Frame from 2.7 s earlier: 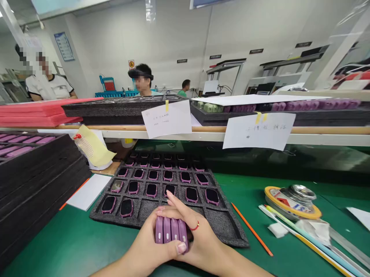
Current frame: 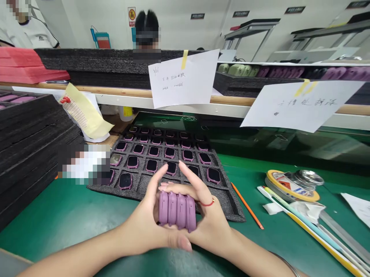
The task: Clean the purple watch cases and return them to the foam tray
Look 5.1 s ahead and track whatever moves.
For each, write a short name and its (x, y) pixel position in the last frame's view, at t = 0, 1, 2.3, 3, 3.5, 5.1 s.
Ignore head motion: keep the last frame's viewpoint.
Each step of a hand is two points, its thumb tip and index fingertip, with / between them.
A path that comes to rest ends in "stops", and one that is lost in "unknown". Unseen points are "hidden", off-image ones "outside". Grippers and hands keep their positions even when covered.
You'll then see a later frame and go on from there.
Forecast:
stack of purple watch cases: (176, 211) (176, 213) (158, 206) (158, 209) (159, 210) (161, 212)
left hand: (195, 248)/(169, 168) (195, 246)/(183, 199) (164, 194)/(180, 195) (157, 196)/(181, 201) (157, 194)/(181, 203) (159, 200)/(181, 197)
right hand: (162, 226)/(182, 163) (164, 236)/(171, 173) (173, 209)/(179, 212) (171, 230)/(172, 186) (171, 225)/(172, 189) unknown

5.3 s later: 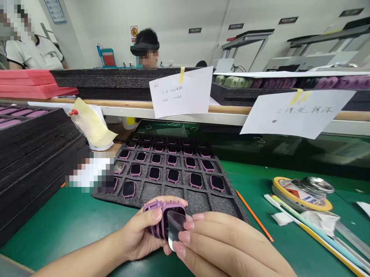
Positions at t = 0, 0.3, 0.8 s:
right hand: (189, 259)/(172, 263) (195, 249)/(172, 251) (173, 235)/(173, 202)

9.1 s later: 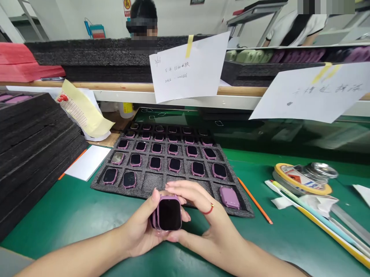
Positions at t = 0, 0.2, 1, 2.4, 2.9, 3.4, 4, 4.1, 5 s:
orange stick: (255, 200) (255, 200) (255, 200) outside (286, 177) (213, 199) (211, 199) (212, 200) (218, 209)
right hand: (167, 233)/(169, 193) (171, 229)/(170, 191) (200, 213)/(188, 202) (347, 162)/(346, 166) (257, 171)/(251, 174) (195, 197)/(190, 201) (194, 199)/(189, 203) (194, 201)/(189, 204) (194, 204)/(192, 210)

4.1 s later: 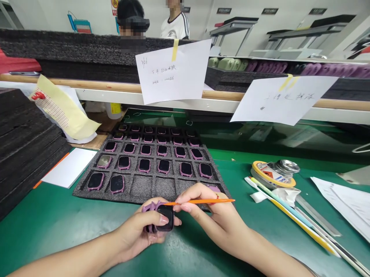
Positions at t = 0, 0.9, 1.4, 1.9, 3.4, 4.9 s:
stack of purple watch cases: (159, 218) (160, 218) (162, 223) (164, 228) (159, 230) hidden
orange stick: (199, 202) (204, 209) (191, 207) (223, 217) hidden (324, 164)
left hand: (168, 219)/(167, 207) (170, 222)/(167, 212) (173, 230)/(172, 217) (174, 234)/(175, 219) (170, 234)/(173, 219) unknown
right hand: (182, 203)/(178, 207) (182, 206)/(181, 212) (180, 205)/(179, 212) (195, 203)/(180, 203) (216, 188)/(209, 192) (297, 156)/(295, 157)

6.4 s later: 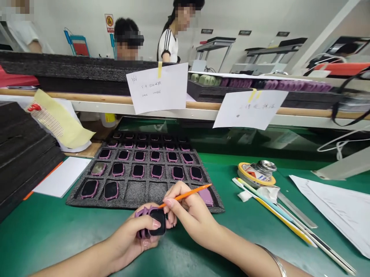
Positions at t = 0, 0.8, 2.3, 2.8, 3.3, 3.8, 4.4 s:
stack of purple watch cases: (152, 222) (152, 222) (154, 223) (151, 223) (148, 219) (151, 225) (143, 224)
orange stick: (186, 195) (184, 197) (192, 206) (183, 206) (233, 187) (239, 205) (239, 205)
crumpled white wiping cloth: (268, 193) (268, 193) (268, 193) (268, 193) (268, 193) (274, 188) (162, 223)
left hand: (161, 223)/(161, 214) (160, 226)/(161, 215) (161, 225)/(160, 217) (164, 225)/(159, 216) (159, 214)/(160, 204) (162, 227)/(163, 211) (164, 232)/(155, 221)
right hand: (165, 198)/(169, 205) (164, 202)/(166, 208) (166, 204)/(169, 213) (159, 207)/(162, 214) (231, 193)/(246, 210) (280, 174)/(284, 183) (158, 210)/(163, 221)

